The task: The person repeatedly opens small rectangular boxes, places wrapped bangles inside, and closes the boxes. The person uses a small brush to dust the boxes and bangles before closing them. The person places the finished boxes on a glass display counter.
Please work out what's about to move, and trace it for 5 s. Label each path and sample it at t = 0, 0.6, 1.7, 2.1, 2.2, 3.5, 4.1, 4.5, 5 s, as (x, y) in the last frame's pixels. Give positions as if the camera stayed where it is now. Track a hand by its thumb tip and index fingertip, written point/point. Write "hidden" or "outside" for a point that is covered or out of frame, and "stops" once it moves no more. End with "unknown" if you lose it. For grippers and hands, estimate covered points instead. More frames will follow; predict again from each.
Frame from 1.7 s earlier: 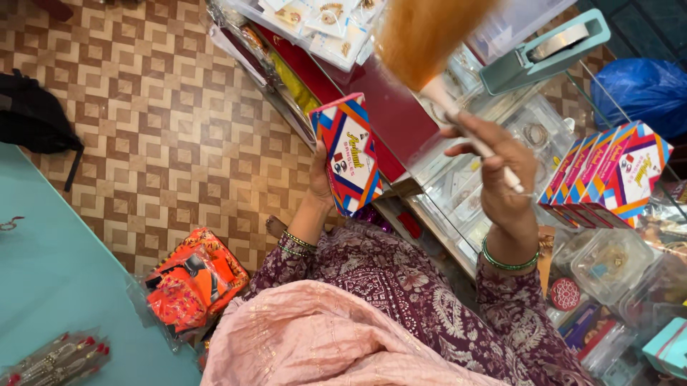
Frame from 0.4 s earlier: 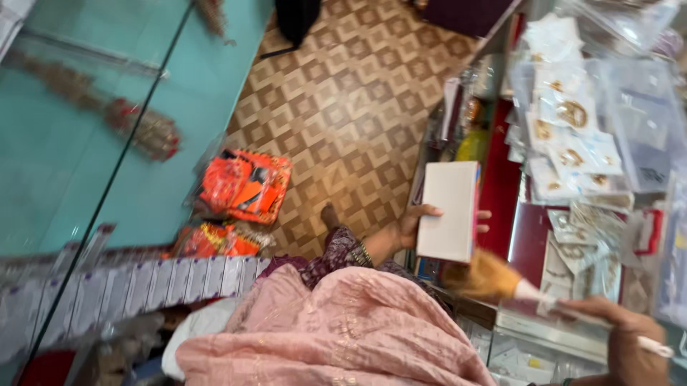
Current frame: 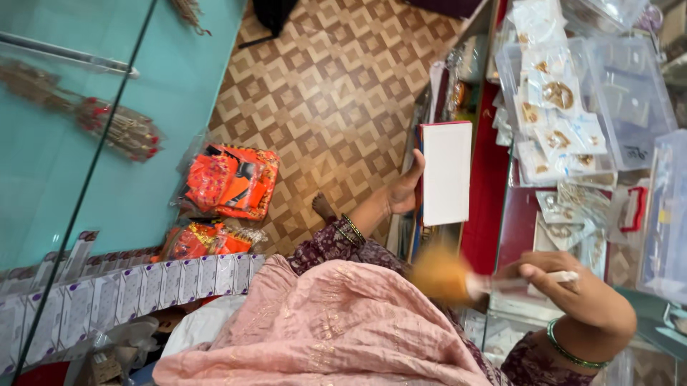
small dusting brush with white handle and orange bristles: (476, 283) (522, 280) (512, 326) (510, 309) (527, 319) (534, 343) (527, 328) (512, 317) (554, 318)
colorful printed box lid: (422, 172) (493, 131) (515, 233) (519, 239) (556, 252) (684, 317) stops
white rectangular box base: (445, 173) (457, 179) (453, 221) (452, 235) (454, 241) (476, 268) (473, 261) (472, 252) (461, 224)
plastic-wrapped yellow bangles: hidden hidden hidden hidden hidden (568, 280) (548, 262) (547, 254) (570, 248)
plastic-wrapped yellow bangles: hidden hidden hidden hidden hidden (470, 286) (469, 278) (470, 269) (460, 240)
left hand: (420, 152)/(462, 164) (439, 148)/(477, 164) (454, 215)/(479, 215) (456, 221)/(478, 218) (462, 227)/(485, 227) (480, 254)/(488, 271) (477, 241)/(483, 264) (474, 229)/(485, 255) (457, 201)/(476, 221)
right hand: (536, 266)/(515, 267) (563, 268)/(510, 264) (475, 271)/(517, 250) (489, 280)/(523, 259) (512, 290)/(539, 266) (488, 266)/(544, 262) (505, 262)/(536, 253) (527, 267)/(526, 264) (539, 251)/(543, 252)

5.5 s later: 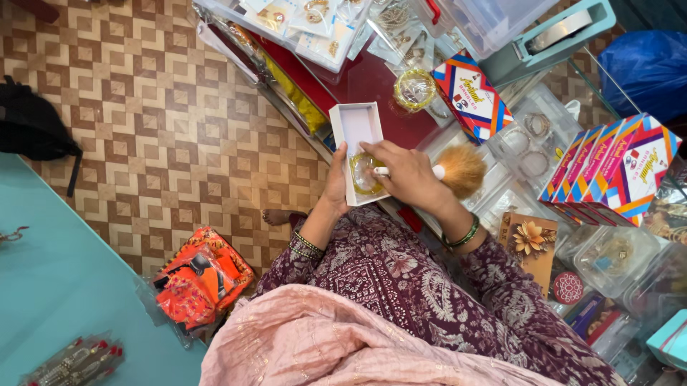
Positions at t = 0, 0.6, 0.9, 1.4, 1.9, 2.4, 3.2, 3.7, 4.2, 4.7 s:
small dusting brush with white handle and orange bristles: (437, 172) (495, 173) (478, 154) (384, 167) (383, 180) (497, 173) (489, 181) (442, 182) (432, 189) (428, 171)
white rectangular box base: (361, 153) (350, 152) (331, 148) (330, 133) (326, 135) (319, 139) (353, 152) (374, 163) (361, 161) (363, 161)
plastic-wrapped yellow bangles: (366, 172) (431, 137) (437, 132) (437, 132) (437, 132) (437, 132) (442, 127) (374, 149) (366, 153) (359, 133)
left hand: (341, 145)/(374, 146) (329, 143)/(360, 139) (309, 147)/(341, 137) (291, 141)/(344, 125) (289, 140)/(342, 124) (287, 140)/(326, 126) (324, 140)/(365, 137) (342, 145)/(378, 137) (343, 155)/(370, 141) (351, 158)/(372, 156)
right hand: (373, 173)/(363, 147) (444, 128)/(453, 123) (508, 126)/(494, 121) (422, 193)/(415, 197) (434, 185)/(402, 183) (498, 147)/(480, 148) (424, 139)/(453, 107) (364, 172)/(379, 139) (357, 179)/(370, 143) (361, 159)/(360, 126)

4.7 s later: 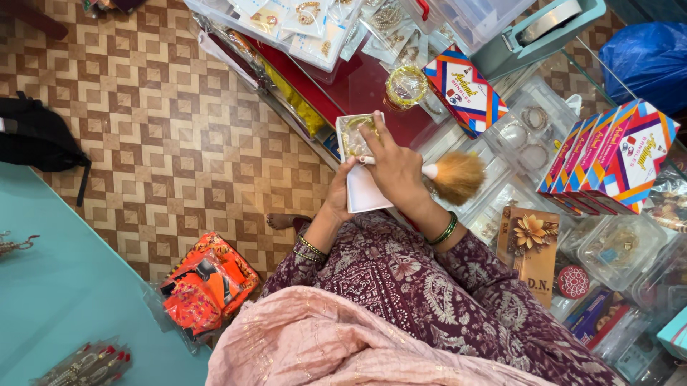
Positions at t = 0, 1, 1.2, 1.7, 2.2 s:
small dusting brush with white handle and orange bristles: (429, 170) (430, 186) (422, 187) (438, 181) (479, 175)
colorful printed box lid: (465, 90) (465, 90) (465, 90) (465, 90) (400, 109)
white rectangular box base: (365, 163) (347, 150) (342, 151) stops
plastic-wrapped yellow bangles: (407, 87) (354, 168) (350, 169) stops
plastic-wrapped yellow bangles: (360, 135) (341, 126) (336, 126) stops
left hand: (353, 160)/(374, 158) (321, 146)/(355, 136) (320, 148)/(351, 137) (325, 151)/(354, 140) (327, 153)/(348, 140)
right hand: (363, 161)/(361, 129) (356, 199)/(359, 164) (348, 199)/(351, 162) (377, 173)/(365, 151) (404, 150)/(420, 112)

